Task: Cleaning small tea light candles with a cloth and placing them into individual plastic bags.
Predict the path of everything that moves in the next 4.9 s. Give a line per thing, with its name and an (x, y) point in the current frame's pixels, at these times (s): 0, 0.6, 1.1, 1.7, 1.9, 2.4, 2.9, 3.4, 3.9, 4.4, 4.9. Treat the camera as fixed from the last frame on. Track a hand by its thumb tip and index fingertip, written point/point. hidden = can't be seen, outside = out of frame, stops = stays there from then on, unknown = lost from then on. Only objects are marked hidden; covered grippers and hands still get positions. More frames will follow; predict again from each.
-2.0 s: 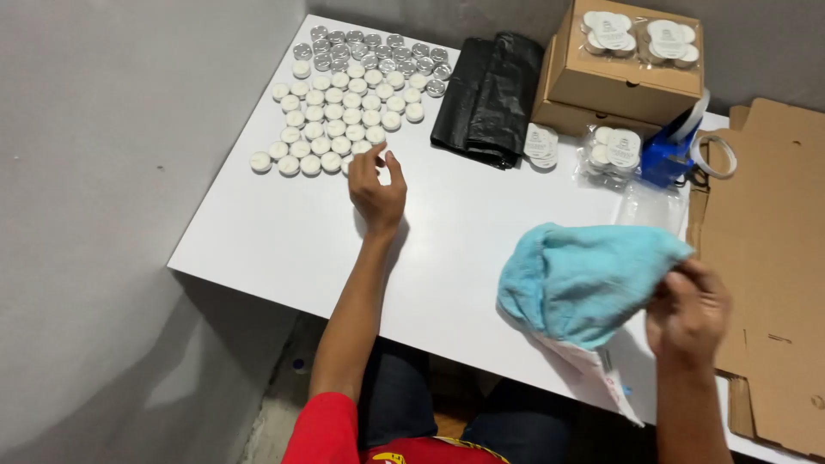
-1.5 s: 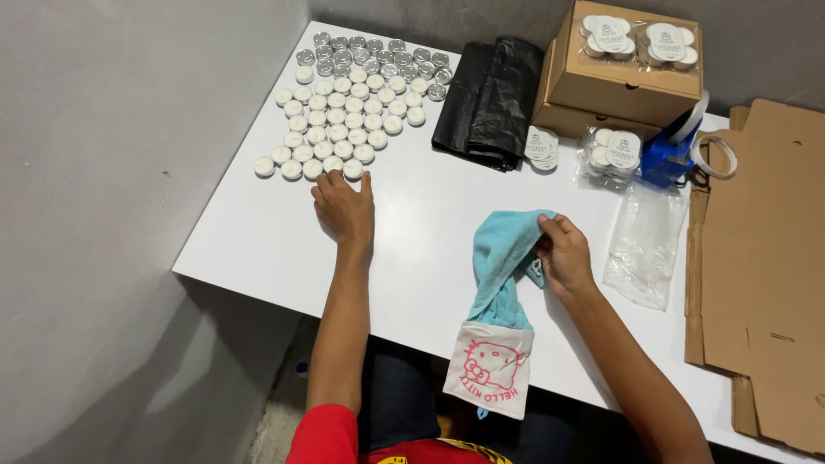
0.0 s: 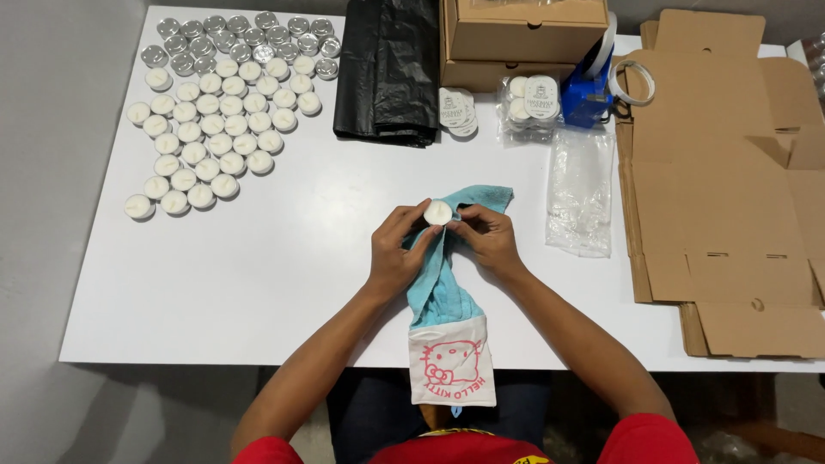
right hand: (448, 222)/(451, 218) (461, 214)/(453, 200) (449, 224)/(446, 206) (445, 228)/(444, 207) (449, 229)/(451, 216) (452, 228)/(451, 216) (449, 231)/(447, 213) (455, 224)/(454, 214) (451, 222)/(448, 198) (451, 224)/(446, 202) (456, 222)/(453, 213)

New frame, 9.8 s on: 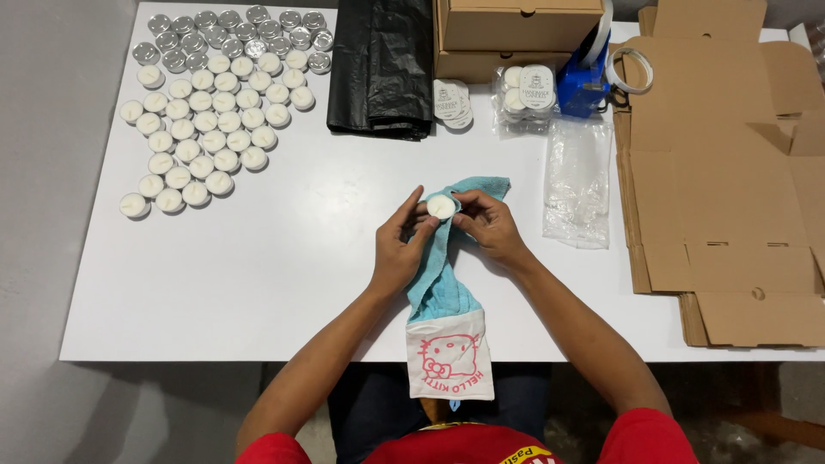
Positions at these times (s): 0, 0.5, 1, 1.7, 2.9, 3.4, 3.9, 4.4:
left hand: (432, 220)/(422, 187) (435, 222)/(432, 195) (434, 223)/(434, 194) (430, 224)/(435, 193) (435, 224)/(437, 194) (431, 222)/(435, 191) (427, 222)/(432, 188) (431, 221)/(433, 196)

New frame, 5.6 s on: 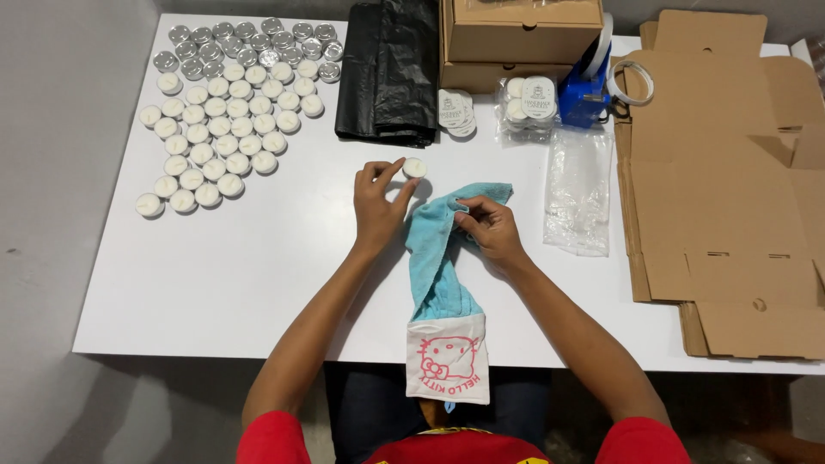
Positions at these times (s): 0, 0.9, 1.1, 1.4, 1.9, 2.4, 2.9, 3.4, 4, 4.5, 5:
white tea light candle: (231, 186) (231, 186) (231, 186) (231, 186) (279, 182) (439, 209) (440, 215) (438, 218) (435, 217) (443, 223) (446, 217)
left hand: (415, 180)/(403, 158) (250, 200)/(229, 193) (248, 202)/(223, 205) (248, 193)/(219, 200) (290, 194)/(266, 177) (438, 223)/(433, 192) (436, 228)/(432, 200) (433, 231)/(431, 202) (434, 230)/(426, 206) (436, 235)/(435, 205) (435, 232)/(427, 200)
right hand: (453, 214)/(455, 203) (454, 214)/(454, 205) (451, 216)/(452, 206) (439, 230)/(440, 219) (449, 218)/(451, 206) (449, 224)/(449, 197) (450, 224)/(447, 207) (453, 225)/(448, 213) (448, 226)/(444, 208) (449, 235)/(443, 206) (453, 231)/(450, 202)

